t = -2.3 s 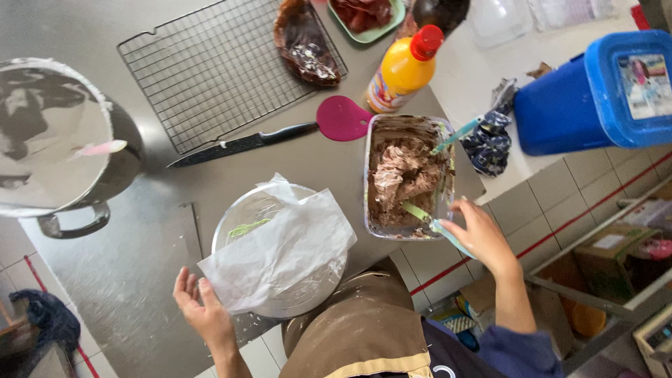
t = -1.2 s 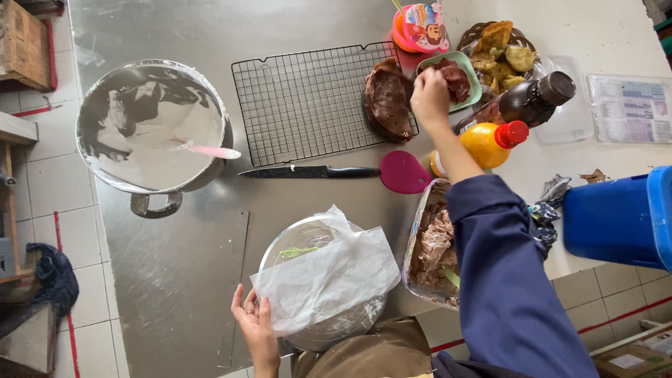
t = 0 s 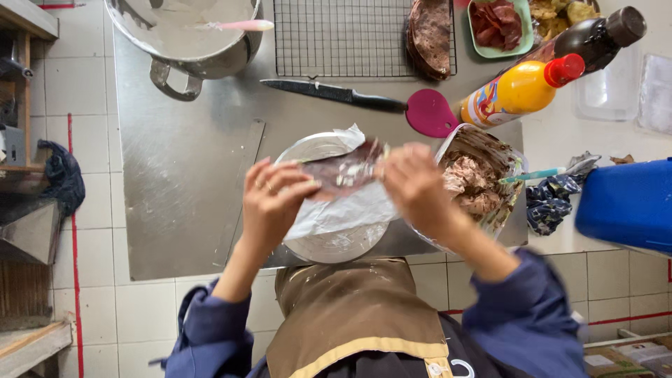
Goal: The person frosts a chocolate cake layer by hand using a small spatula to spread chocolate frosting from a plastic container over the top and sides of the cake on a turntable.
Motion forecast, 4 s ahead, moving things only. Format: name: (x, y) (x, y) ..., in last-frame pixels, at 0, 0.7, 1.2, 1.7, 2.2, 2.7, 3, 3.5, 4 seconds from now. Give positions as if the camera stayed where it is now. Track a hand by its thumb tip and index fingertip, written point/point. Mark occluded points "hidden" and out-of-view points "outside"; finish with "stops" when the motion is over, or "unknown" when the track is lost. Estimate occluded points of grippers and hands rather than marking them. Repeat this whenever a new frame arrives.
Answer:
chocolate crepe half with white smears: (342, 172) (341, 196) (341, 194) (339, 196) (340, 196) (339, 197) stops
left hand: (305, 190)/(313, 185) (318, 211)/(310, 199) (300, 194)/(287, 178) (302, 207)/(298, 201) (348, 223)/(317, 188) (364, 238)/(365, 215) (367, 243)/(367, 218) (366, 241)/(368, 218) (307, 224)/(284, 211)
right hand: (385, 177)/(381, 173) (358, 222)/(363, 211) (363, 222)/(362, 216) (363, 227)/(365, 219) (363, 233)/(366, 221) (382, 194)/(365, 177) (380, 194)/(362, 173) (375, 191)/(363, 175) (352, 223)/(351, 216)

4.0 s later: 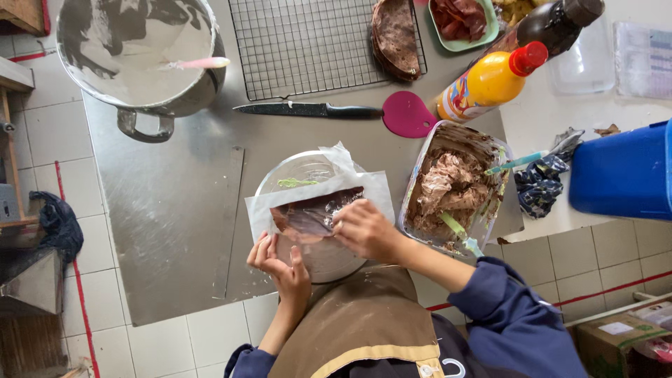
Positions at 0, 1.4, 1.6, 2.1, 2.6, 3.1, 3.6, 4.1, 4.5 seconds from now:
chocolate crepe half with white smears: (316, 213) (336, 46) stops
chocolate crepe half: hidden (393, 20) (393, 22) (394, 31) (393, 28) (404, 20) (359, 41) (322, 199) (319, 221)
left hand: (293, 247)/(267, 237) (273, 231)/(254, 220) (275, 232)/(256, 220) (265, 231)/(246, 220) (264, 232)/(245, 221) (253, 224)/(234, 213) (270, 192)/(236, 162) (285, 225)/(290, 213) (281, 239)/(283, 227)
right hand: (338, 239)/(336, 232) (381, 56)/(392, 52) (386, 51)/(391, 52) (402, 36)/(406, 33) (393, 51)/(397, 48) outside outside (334, 169)/(329, 167) (357, 217)/(343, 207)

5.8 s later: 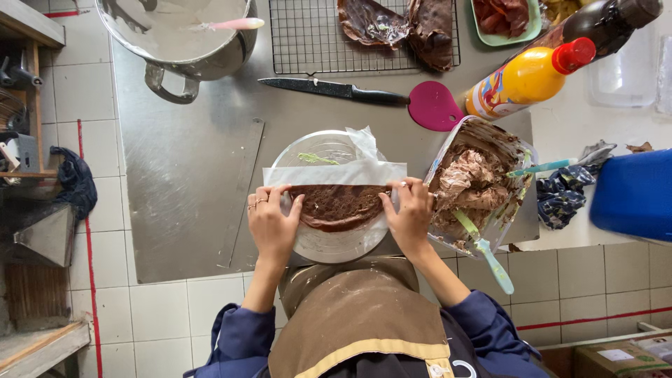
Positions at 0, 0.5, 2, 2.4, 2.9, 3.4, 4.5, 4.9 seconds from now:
chocolate crepe half: (338, 206) (338, 202) (323, 189) stops
small teal-handled spatula: (537, 168) (537, 168) (537, 168) (531, 173) (572, 179) (512, 174) (505, 200) (376, 215)
plastic container of chocolate frosting: (476, 185) (476, 185) (476, 185) (486, 184) (481, 188) (471, 186) (453, 180) (453, 180)
left hand: (299, 199)/(286, 191) (297, 189)/(291, 180) (400, 236)/(392, 199) (458, 233)/(447, 192) (458, 238)/(446, 214) (459, 243)/(442, 219) (419, 259)/(424, 248) (280, 230)/(249, 223)
right hand: (379, 196)/(390, 186) (383, 188)/(389, 188) (555, 184)/(554, 153) (553, 180)/(553, 165) (597, 187)/(599, 179) (531, 178)/(529, 172) (516, 214)/(512, 211) (401, 222)/(400, 218)

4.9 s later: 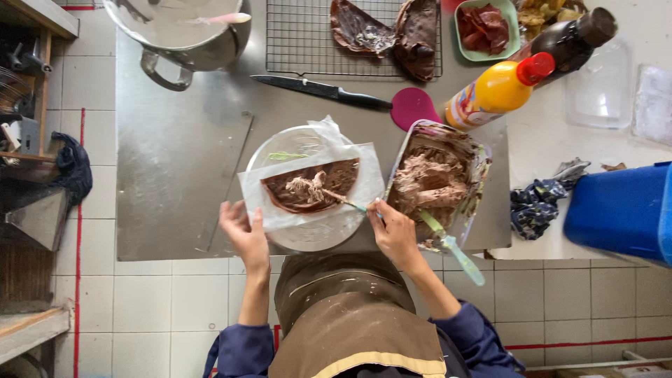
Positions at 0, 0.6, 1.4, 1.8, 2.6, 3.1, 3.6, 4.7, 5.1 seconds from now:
small teal-handled spatula: (352, 205) (385, 188) (424, 199) (440, 210) (445, 230) (428, 222) (419, 242) (344, 211) (417, 208)
left hand: (256, 211)/(228, 201) (249, 209)/(239, 193) (366, 247)/(374, 237) (396, 247)/(392, 242) (390, 227)/(392, 229) (320, 233)/(335, 231) (243, 200)/(239, 188) (256, 217)/(248, 198) (255, 216)/(249, 197)
right hand: (374, 212)/(374, 209) (398, 205)/(397, 200) (433, 211)/(428, 211) (448, 226)/(440, 224) (455, 254)/(450, 252) (436, 241)/(436, 237) (422, 256)/(413, 253) (354, 221)/(357, 227) (414, 210)/(415, 214)

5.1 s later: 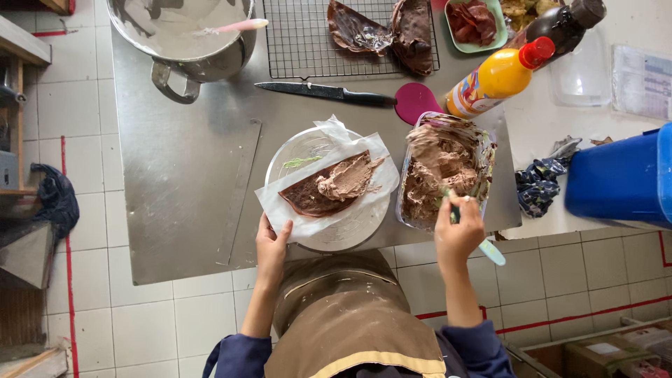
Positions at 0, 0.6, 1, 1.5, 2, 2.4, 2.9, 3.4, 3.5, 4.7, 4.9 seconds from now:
small teal-handled spatula: (446, 193) (432, 201) (408, 214) (396, 199) (384, 202) (400, 204) (409, 218) (365, 224) (382, 216) (335, 229) (357, 233)
left hand: (289, 222)/(277, 205) (295, 225)/(280, 207) (295, 229)/(280, 209) (297, 232)/(281, 213) (299, 238)/(283, 218) (298, 239)/(278, 217) (290, 221)/(273, 205) (288, 216)/(280, 204) (288, 216)/(277, 202) (282, 223)/(277, 206) (284, 223)/(278, 207)
right hand: (444, 196)/(446, 199) (433, 208)/(435, 215) (414, 226)/(418, 232) (405, 211)/(405, 214) (390, 211)/(393, 213) (403, 214)/(400, 217) (429, 230)/(426, 233) (371, 231)/(375, 233) (393, 225)/(397, 230) (344, 235)/(347, 233) (365, 235)/(369, 234)

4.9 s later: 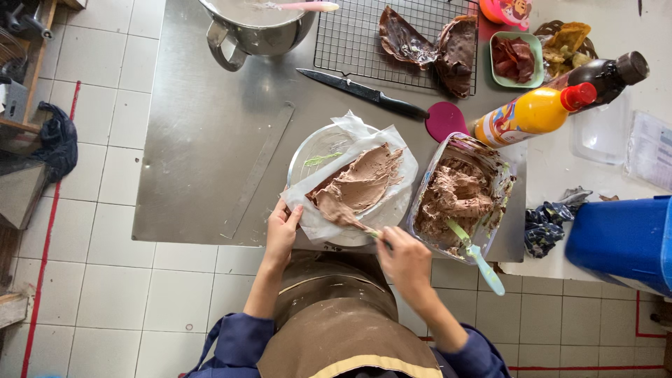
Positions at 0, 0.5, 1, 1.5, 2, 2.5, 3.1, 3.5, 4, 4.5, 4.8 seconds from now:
small teal-handled spatula: (372, 232) (364, 217) (384, 238) (372, 214) (391, 225) (414, 191) (384, 218) (381, 234) (398, 234) (381, 228) (415, 211)
left hand: (301, 206)/(299, 189) (300, 205)/(296, 186) (300, 205)/(298, 189) (301, 208)/(301, 193) (302, 211)/(300, 194) (304, 214)/(301, 198) (310, 209)/(279, 182) (309, 206)/(286, 179) (307, 203)/(286, 175) (313, 215)/(290, 187) (337, 219)/(320, 207)
right hand: (380, 236)/(383, 236) (371, 223)/(375, 221) (398, 241)/(402, 241) (376, 221)/(378, 223) (391, 224)/(393, 228) (417, 205)/(420, 208) (389, 224)/(393, 226) (392, 239)/(395, 241) (404, 240)/(407, 246) (386, 236)/(391, 238) (417, 223)/(422, 227)

